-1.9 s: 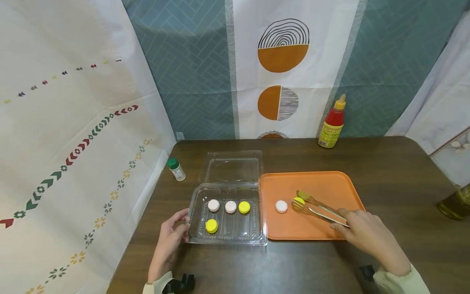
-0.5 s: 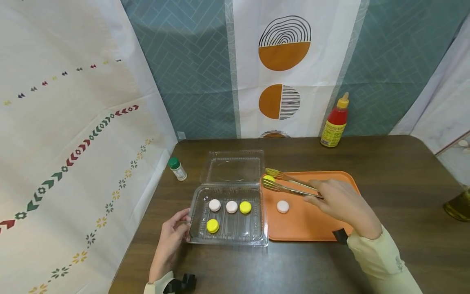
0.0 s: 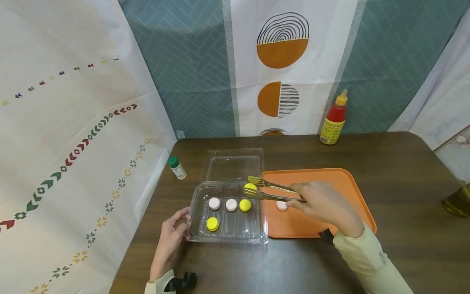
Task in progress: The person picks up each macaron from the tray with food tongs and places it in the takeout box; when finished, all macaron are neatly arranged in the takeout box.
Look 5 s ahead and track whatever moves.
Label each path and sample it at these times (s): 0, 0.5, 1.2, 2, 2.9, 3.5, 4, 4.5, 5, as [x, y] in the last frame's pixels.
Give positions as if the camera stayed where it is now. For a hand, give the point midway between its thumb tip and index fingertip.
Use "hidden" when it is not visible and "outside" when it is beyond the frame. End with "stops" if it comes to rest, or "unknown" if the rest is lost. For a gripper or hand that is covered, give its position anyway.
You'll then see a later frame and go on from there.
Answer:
metal food tongs: [278, 192] [256, 212] [249, 220] [256, 213] [297, 204] [307, 210] [304, 206] [299, 193] [287, 193]
yellow macaron: [250, 189] [232, 213] [229, 222] stops
pale pink macaron: [282, 205] [282, 205] [282, 205] [282, 205] [282, 205] [282, 205] [280, 200] [275, 188] [262, 190]
right hand: [287, 202] [267, 217] [262, 228] [268, 217] [307, 211] [315, 219] [312, 215] [308, 200] [296, 201]

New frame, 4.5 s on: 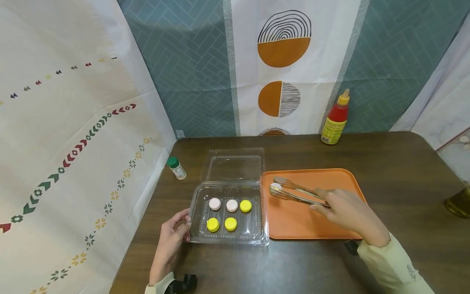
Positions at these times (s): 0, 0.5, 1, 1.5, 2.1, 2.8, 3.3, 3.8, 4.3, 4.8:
metal food tongs: [301, 194] [288, 194] [277, 206] [269, 210] [261, 216] [265, 213] [272, 207] [274, 203] [280, 190] [301, 174]
pale pink macaron: [276, 189] [263, 191] [251, 207] [249, 217] [246, 224] stops
right hand: [310, 201] [297, 202] [286, 211] [281, 215] [276, 219] [278, 218] [279, 211] [282, 207] [289, 199] [308, 185]

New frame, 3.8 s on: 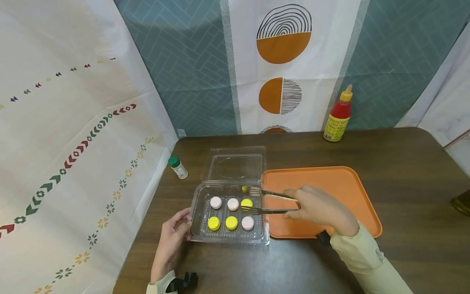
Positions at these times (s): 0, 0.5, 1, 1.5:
metal food tongs: [274, 203] [279, 190] [301, 173] [317, 165]
right hand: [282, 206] [288, 198] [309, 184] [325, 175]

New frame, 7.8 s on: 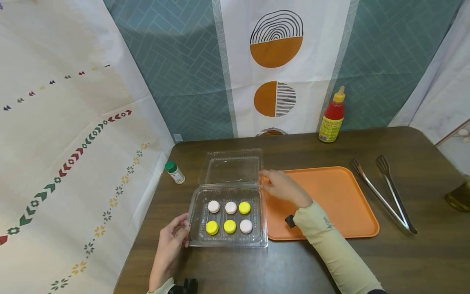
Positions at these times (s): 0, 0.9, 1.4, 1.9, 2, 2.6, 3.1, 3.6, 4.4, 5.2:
clear plastic takeout box with hinged lid: [229, 198] [229, 194] [229, 191] [227, 193] [227, 194] [226, 196] [226, 205] [227, 212] [225, 215] [225, 216]
left hand: [187, 222] [187, 222] [187, 222] [187, 222] [187, 222] [187, 226] [188, 225] [187, 224] [178, 220] [181, 231]
right hand: [257, 181] [259, 175] [259, 174] [258, 181] [259, 183] [259, 184] [258, 186] [260, 204] [261, 229] [261, 234]

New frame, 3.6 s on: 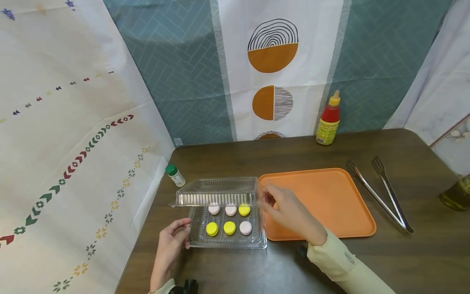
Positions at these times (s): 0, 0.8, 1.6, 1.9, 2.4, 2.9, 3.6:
left hand: [188, 225] [179, 221] [182, 231] stops
right hand: [259, 204] [260, 229] [260, 233] [262, 237] [262, 246] stops

